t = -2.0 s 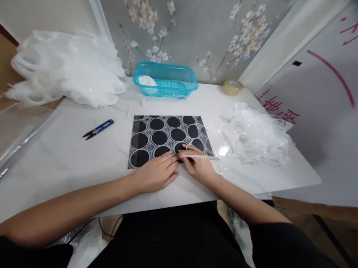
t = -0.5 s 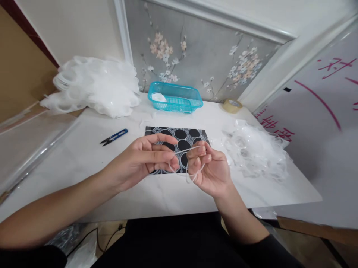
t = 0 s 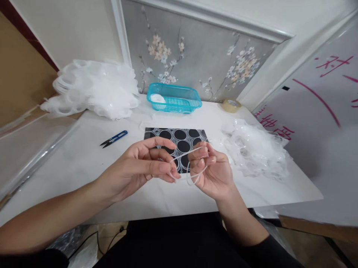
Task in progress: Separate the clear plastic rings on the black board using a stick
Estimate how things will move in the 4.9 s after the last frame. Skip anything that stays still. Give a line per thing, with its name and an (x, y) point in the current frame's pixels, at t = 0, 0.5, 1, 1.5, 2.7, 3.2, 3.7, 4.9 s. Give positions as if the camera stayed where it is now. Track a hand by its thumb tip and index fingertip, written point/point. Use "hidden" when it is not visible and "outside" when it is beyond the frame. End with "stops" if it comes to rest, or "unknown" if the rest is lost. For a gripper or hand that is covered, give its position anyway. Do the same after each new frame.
white stick tool: hidden hidden hidden hidden (211, 147) (190, 160) (181, 187) hidden
bunch of thin clear plastic rings: (189, 164) (191, 164) (182, 159) (191, 169) (200, 159) (192, 166) (187, 171) (170, 174)
left hand: (172, 167)/(176, 149) (172, 168)/(175, 148) (172, 154)/(172, 143) (185, 182)/(180, 169) (176, 180)/(176, 169) (161, 185)/(167, 182) (164, 187)/(168, 180) (153, 172)/(159, 160)
right hand: (199, 145)/(203, 145) (203, 145)/(207, 146) (206, 141)/(206, 144) (210, 144)/(212, 149) (214, 143)/(208, 145) (171, 168)/(167, 168) (171, 175)/(164, 171) (175, 159)/(177, 160)

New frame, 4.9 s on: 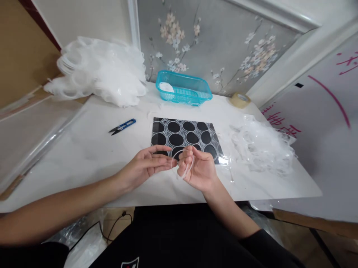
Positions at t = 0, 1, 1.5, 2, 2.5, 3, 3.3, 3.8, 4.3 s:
bunch of thin clear plastic rings: (183, 162) (180, 161) (191, 166) (185, 157) (180, 149) (180, 149) (179, 148) (180, 146) hidden
left hand: (167, 160)/(172, 149) (157, 166)/(169, 147) (153, 156)/(166, 146) unknown
right hand: (187, 148)/(191, 149) (190, 150)/(192, 149) (194, 146)/(196, 147) (164, 159)/(161, 160) (162, 161)/(159, 164) (162, 163)/(157, 164) (165, 156)/(158, 157) (166, 153)/(161, 152) (167, 152)/(163, 152)

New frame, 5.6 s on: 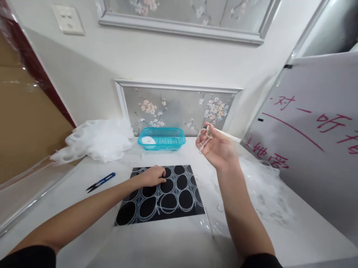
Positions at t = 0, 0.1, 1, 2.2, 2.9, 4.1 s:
white stick tool: (225, 135) hidden hidden hidden (199, 139) (149, 192)
clear plastic ring sheet: (159, 194) (160, 192) hidden (227, 173) hidden hidden
bunch of thin clear plastic rings: (204, 139) (208, 137) (235, 130) (243, 132) (178, 150) (126, 159)
left hand: (167, 185)/(165, 180) (170, 179)/(166, 179) (234, 119)/(234, 122) unknown
right hand: (209, 125)/(207, 124) (215, 123)/(214, 121) (246, 118)/(251, 115) (257, 119)/(261, 118) (190, 131)/(187, 134) (152, 183)/(154, 186)

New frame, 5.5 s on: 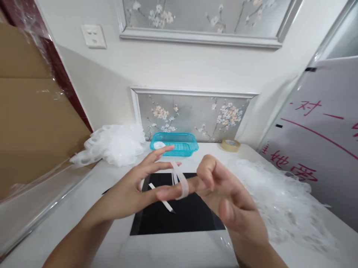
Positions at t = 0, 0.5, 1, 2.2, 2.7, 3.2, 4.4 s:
bunch of thin clear plastic rings: (180, 181) (175, 177) (179, 169) (160, 149) stops
clear plastic ring sheet: hidden hidden hidden hidden (116, 146) hidden (103, 129)
left hand: (171, 191)/(180, 170) (170, 212)/(178, 199) (170, 182)/(170, 188) (129, 176)/(130, 179) (127, 140)/(127, 136) unknown
right hand: (218, 200)/(206, 190) (197, 159)/(196, 157) (197, 152)/(212, 162) (160, 148)/(158, 150) (156, 147)/(155, 145) (144, 146)/(142, 141) (92, 98)/(95, 105)

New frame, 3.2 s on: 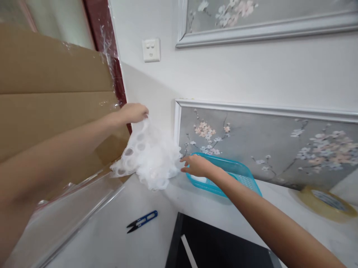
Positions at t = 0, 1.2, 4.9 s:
clear plastic ring sheet: hidden (144, 144) (86, 105)
right hand: (183, 170)/(180, 161) (139, 109)/(141, 116) (158, 174)/(163, 171)

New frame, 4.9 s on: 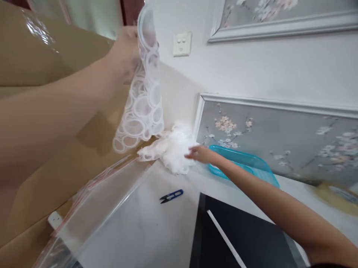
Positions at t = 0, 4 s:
white stick tool: (227, 240) outside
clear plastic ring sheet: (143, 93) (283, 196)
right hand: (185, 157)/(188, 155) outside

